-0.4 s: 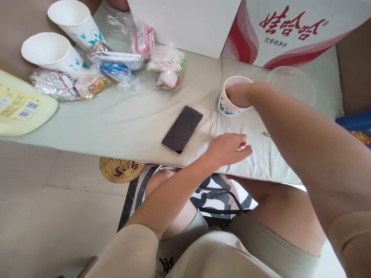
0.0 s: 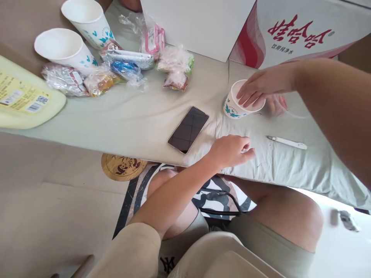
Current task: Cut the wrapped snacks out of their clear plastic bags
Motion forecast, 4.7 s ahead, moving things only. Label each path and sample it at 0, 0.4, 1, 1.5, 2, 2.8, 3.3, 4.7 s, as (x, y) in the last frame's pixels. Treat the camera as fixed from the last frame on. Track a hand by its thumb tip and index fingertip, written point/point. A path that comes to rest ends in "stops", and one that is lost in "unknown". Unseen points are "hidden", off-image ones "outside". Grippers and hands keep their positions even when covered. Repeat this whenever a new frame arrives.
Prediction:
clear plastic snack wrapping sheet: (176, 80) (176, 80) (198, 78) (259, 128) (257, 138) (251, 139) (251, 140) (240, 114)
yellow and brown snack packets: (176, 82) (176, 82) (192, 80) (253, 123) (251, 135) (250, 137) (250, 136) (239, 114)
white utility knife: (288, 142) (288, 142) (288, 142) (288, 142) (282, 139) (279, 141) (283, 139) (275, 145)
left hand: (253, 151)/(243, 154) (257, 151)/(244, 153) (248, 148)/(239, 152) (258, 131)/(252, 119) (254, 138)/(247, 126) (248, 144)/(245, 139) (252, 148)/(246, 125) (247, 123)/(231, 104)
right hand: (238, 93)/(237, 100) (200, 88)/(189, 73) (203, 93)/(200, 84) (259, 151)/(253, 137) (284, 147)/(283, 136) (269, 143)/(261, 146) (261, 145)/(261, 144) (260, 149)/(254, 153)

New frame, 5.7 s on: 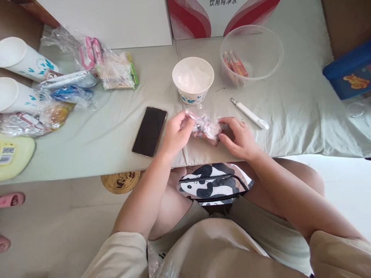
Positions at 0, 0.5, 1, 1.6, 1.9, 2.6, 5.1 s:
clear plastic snack wrapping sheet: (205, 127) (195, 124) (205, 121) (211, 125) (216, 133) (208, 153) (210, 126)
yellow and brown snack packets: (206, 129) (211, 130) (219, 124) (214, 126) (216, 124) (214, 128) hidden
left hand: (195, 119)/(196, 121) (181, 113)/(179, 116) (191, 122)/(188, 105) (189, 121)/(189, 122) (194, 138)/(193, 141) (203, 138)/(207, 130) (191, 126)/(187, 132)
right hand: (219, 135)/(216, 124) (244, 122)/(239, 122) (239, 126)/(237, 114) (250, 124)/(243, 125) (254, 130)/(244, 137) (226, 139)/(220, 124) unknown

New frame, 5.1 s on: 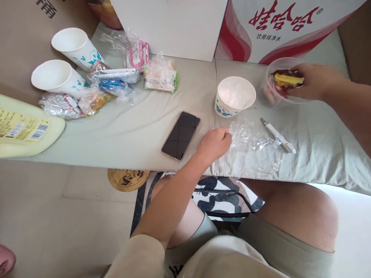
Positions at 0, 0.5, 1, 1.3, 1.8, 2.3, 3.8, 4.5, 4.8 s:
clear plastic snack wrapping sheet: (249, 139) (250, 150) (250, 141) (250, 142) (251, 144) hidden (251, 152) (249, 139) (261, 139)
yellow and brown snack packets: hidden hidden (281, 75) (280, 78) (280, 74) (280, 74) (291, 76) stops

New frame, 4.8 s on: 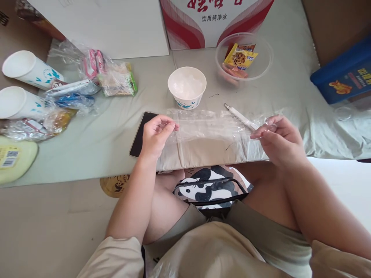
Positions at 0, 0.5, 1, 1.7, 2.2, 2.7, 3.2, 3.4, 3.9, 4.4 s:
clear plastic snack wrapping sheet: (212, 128) (216, 135) (215, 133) (217, 135) (212, 133) (213, 131) (212, 133) (214, 132) (209, 135) (212, 131)
left hand: (176, 123)/(172, 125) (189, 131)/(184, 131) (189, 121)/(184, 126) (190, 127)/(189, 128) (185, 122)/(180, 126) (182, 120)/(177, 123) stops
right hand: (258, 132)/(263, 129) (259, 119)/(250, 130) (251, 127)/(249, 126) (248, 132)/(245, 133) (246, 134)/(241, 135) (252, 128)/(252, 126) (244, 132)/(245, 133) (252, 125)/(252, 125) (240, 137)/(238, 130) (246, 132)/(243, 120)

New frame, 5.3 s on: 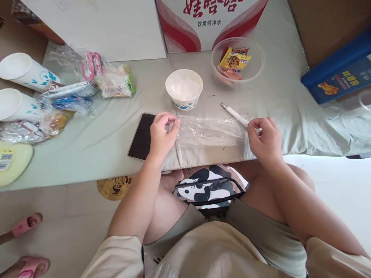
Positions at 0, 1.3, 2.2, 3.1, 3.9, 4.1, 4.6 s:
clear plastic snack wrapping sheet: (211, 133) (217, 141) (209, 163) (203, 149) (212, 124) (208, 129) (205, 136)
left hand: (177, 121)/(176, 124) (188, 128)/(187, 124) (205, 132)/(201, 130) (197, 134)/(196, 124) (210, 139)/(210, 138) (204, 135)/(206, 134) (197, 128)/(198, 123)
right hand: (251, 127)/(248, 127) (251, 141)/(249, 129) (210, 158)/(208, 127) (210, 139)/(214, 129) (229, 125)/(226, 122) (215, 133)/(217, 135) (216, 137)/(211, 126)

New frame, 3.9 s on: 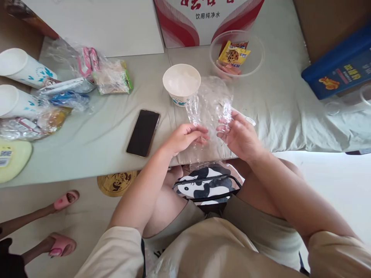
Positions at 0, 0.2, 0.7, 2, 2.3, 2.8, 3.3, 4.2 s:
clear plastic snack wrapping sheet: (210, 120) (205, 125) (203, 132) (206, 134) (211, 135) (209, 132) (208, 133) (211, 125)
left hand: (207, 135)/(208, 134) (201, 132)/(204, 130) (194, 125)/(196, 119) (195, 130)/(191, 111) (200, 131)/(199, 128) (198, 129)/(198, 129) (196, 127)/(196, 123) (213, 136)/(207, 125)
right hand: (226, 121)/(224, 118) (212, 129)/(214, 131) (213, 133)/(209, 123) (218, 130)/(224, 111) (221, 124)/(220, 123) (218, 124)/(218, 130) (221, 127)/(222, 126) (215, 130)/(220, 133)

